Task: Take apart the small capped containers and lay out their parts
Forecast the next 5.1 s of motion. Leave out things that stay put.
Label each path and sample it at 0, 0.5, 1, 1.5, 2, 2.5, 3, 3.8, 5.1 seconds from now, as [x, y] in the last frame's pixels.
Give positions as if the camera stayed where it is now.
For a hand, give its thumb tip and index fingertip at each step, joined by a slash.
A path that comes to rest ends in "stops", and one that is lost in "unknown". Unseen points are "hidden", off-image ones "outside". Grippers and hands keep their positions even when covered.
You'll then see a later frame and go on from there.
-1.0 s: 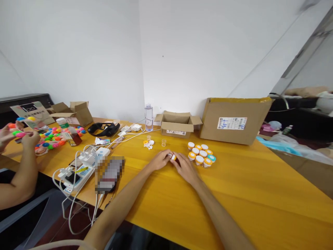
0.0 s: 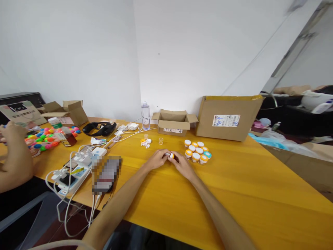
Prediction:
small orange container body: [171, 156] [171, 157] [171, 157] [171, 157] [171, 157] [171, 157] [171, 156] [172, 155] [168, 163]
round white lid: [172, 156] [172, 156] [173, 156] [172, 156] [172, 156] [172, 156] [172, 156] [174, 154] [168, 161]
left hand: [169, 155]/[172, 158] [169, 155]/[172, 158] [168, 156]/[171, 158] [169, 156]/[171, 158] [170, 156]/[171, 158] [170, 156]/[171, 159] [170, 156]/[171, 159] [168, 152]/[169, 153] [169, 152]/[170, 151]

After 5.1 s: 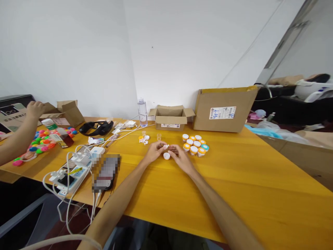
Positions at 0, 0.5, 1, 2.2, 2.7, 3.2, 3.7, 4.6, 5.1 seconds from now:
left hand: [168, 148]/[168, 146] [170, 152]/[169, 149] [171, 152]/[170, 149] [171, 154]/[171, 149] [171, 154]/[171, 149] [171, 153]/[171, 149] [170, 151]/[170, 149] [158, 147]/[160, 145] [169, 148]/[170, 147]
right hand: [167, 152]/[167, 149] [168, 149]/[168, 154] [169, 148]/[170, 156] [171, 148]/[171, 156] [170, 148]/[171, 157] [171, 148]/[173, 157] [171, 147]/[173, 157] [171, 148]/[170, 151] [170, 148]/[167, 150]

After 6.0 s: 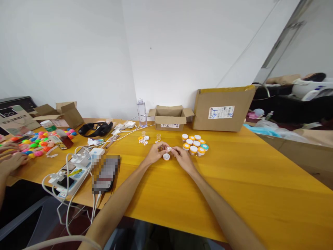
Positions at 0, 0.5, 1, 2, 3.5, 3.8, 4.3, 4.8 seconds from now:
white plastic insert: [169, 149] [169, 149] [169, 149] [170, 146] [169, 149] [163, 143] stops
small white plastic piece: hidden hidden [167, 149] [164, 145] [161, 144] stops
left hand: [170, 150]/[169, 149] [171, 151]/[171, 150] [171, 151]/[172, 150] [165, 146]/[166, 145] [159, 148]/[160, 147] [159, 148]/[162, 145] [162, 150]/[166, 150] [162, 150]/[166, 146]
right hand: [170, 149]/[168, 153] [170, 148]/[172, 156] [170, 148]/[172, 156] [171, 147]/[171, 155] [172, 151]/[169, 153] [171, 152]/[164, 151] [168, 152]/[165, 153] [163, 163]/[163, 154]

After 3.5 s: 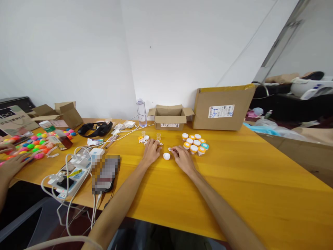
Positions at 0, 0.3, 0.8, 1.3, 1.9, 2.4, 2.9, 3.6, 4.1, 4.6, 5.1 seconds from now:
round white lid: [166, 156] [166, 156] [166, 156] [166, 156] [168, 153] [168, 153] [168, 154] [168, 153] [167, 153] [166, 151] [160, 147]
white plastic insert: [170, 149] [164, 142] stops
left hand: [160, 148]/[160, 147] [159, 147]/[162, 145] [163, 150]/[166, 150] [162, 149]/[166, 146] [170, 155]/[170, 154] [170, 155]/[168, 154] [164, 150]/[163, 149] [162, 151]/[160, 151] [169, 155]/[169, 153] [168, 152]/[170, 152] [160, 147]/[162, 149]
right hand: [172, 151]/[169, 153] [171, 151]/[164, 150] [168, 152]/[166, 152] [163, 162]/[163, 154] [167, 156]/[168, 149] stops

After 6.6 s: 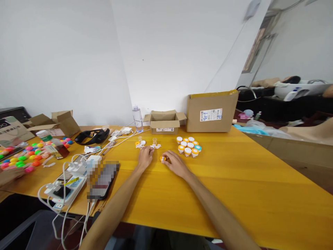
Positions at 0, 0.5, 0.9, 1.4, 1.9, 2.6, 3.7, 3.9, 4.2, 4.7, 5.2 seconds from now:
left hand: [152, 151]/[153, 153] [151, 152]/[153, 150] [152, 153]/[154, 151] [153, 153]/[155, 151] [155, 153]/[158, 151] [162, 158]/[163, 162] [159, 160]/[160, 162] [159, 161]/[160, 162] [161, 160]/[160, 161] [155, 153]/[156, 154] [155, 157]/[159, 154]

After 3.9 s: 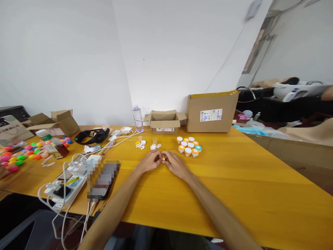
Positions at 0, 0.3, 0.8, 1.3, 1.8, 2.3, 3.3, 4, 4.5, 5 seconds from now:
left hand: [160, 160]/[160, 161] [161, 159]/[160, 161] [155, 153]/[157, 154] [156, 157]/[159, 153] [162, 161]/[162, 160] [162, 162]/[162, 161] [164, 161]/[163, 160] [162, 156]/[165, 153] [161, 154]/[161, 156] [157, 154]/[161, 155]
right hand: [163, 161]/[159, 158] [163, 161]/[159, 158] [163, 161]/[163, 160] [163, 158]/[162, 161] [164, 159]/[163, 162] [166, 156]/[164, 158] [166, 154]/[161, 153] [167, 154]/[163, 153] [166, 155]/[162, 154] [164, 160]/[162, 162]

